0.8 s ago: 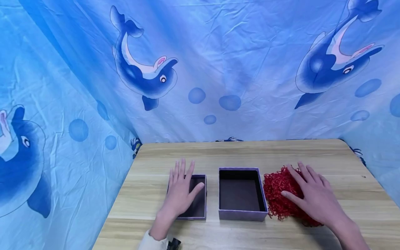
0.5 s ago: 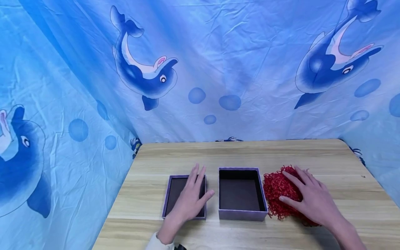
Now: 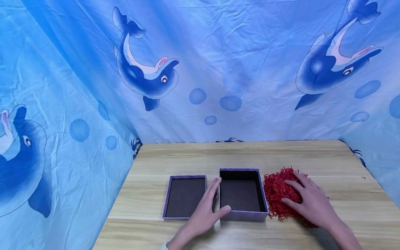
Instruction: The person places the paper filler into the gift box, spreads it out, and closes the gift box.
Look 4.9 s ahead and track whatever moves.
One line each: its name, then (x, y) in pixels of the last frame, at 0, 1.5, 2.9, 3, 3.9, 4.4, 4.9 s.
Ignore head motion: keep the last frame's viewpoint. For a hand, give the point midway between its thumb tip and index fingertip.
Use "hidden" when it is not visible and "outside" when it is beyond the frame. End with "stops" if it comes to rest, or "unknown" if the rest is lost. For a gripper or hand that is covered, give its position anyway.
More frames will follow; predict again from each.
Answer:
clump of red shredded paper: (286, 186) (290, 187) (296, 164) (290, 161) (240, 184) (237, 191) (236, 190)
right hand: (282, 193) (294, 185) (301, 164) (295, 163) (241, 185) (238, 189) (230, 202)

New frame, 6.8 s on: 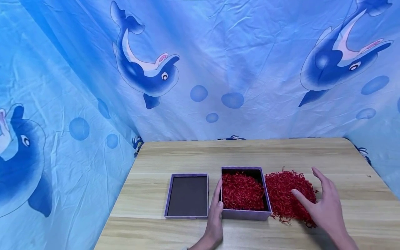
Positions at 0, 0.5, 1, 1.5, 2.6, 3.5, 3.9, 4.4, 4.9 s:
clump of red shredded paper: (289, 194) (288, 193) (282, 191) (283, 189) (292, 180) (246, 186) (240, 187) (244, 187) (239, 188)
right hand: (304, 179) (296, 184) (286, 191) (291, 191) (303, 183) (256, 186) (241, 187) (250, 180) (246, 174)

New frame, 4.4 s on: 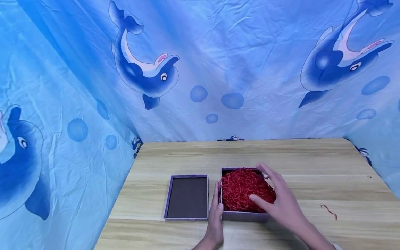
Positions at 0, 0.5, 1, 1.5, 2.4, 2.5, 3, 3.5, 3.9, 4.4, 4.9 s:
right hand: (250, 181) (246, 176) (235, 173) unknown

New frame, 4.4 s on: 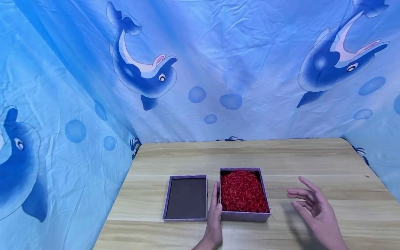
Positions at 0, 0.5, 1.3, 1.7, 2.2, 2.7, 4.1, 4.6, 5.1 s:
single red paper strand: (327, 211) (327, 211) (327, 211) (321, 211) (309, 205) (281, 198) hidden hidden hidden
right hand: (295, 191) (319, 191) (331, 201) (328, 201) (317, 196) (285, 187) (270, 187) (255, 187) (241, 182)

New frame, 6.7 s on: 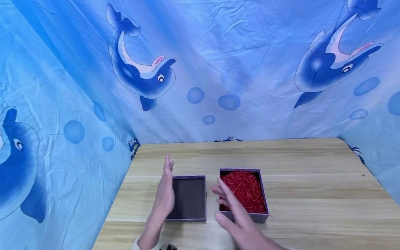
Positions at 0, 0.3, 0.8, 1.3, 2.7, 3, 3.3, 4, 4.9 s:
purple gift box lid with ribbon bow: (187, 199) (187, 199) (187, 199) (185, 198) (184, 191) (204, 186) (224, 184) (239, 172) (247, 163)
left hand: (163, 163) (154, 166) (156, 174) (159, 177) (150, 177) (166, 173) (184, 171) (195, 168) (194, 168)
right hand: (215, 196) (201, 205) (193, 210) (196, 201) (203, 205) (225, 201) (250, 192) (276, 178) (289, 175)

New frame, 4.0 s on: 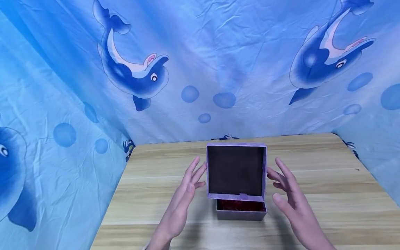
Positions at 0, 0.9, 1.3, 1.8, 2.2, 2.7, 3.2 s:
purple gift box lid with ribbon bow: (236, 172) (244, 164) (242, 174) (239, 175) (242, 181) (240, 185) (239, 187)
left hand: (192, 170) (191, 170) (196, 172) (203, 174) (208, 183) (210, 186) (213, 192)
right hand: (274, 178) (287, 175) (286, 175) (280, 179) (279, 184) (275, 188) (275, 189)

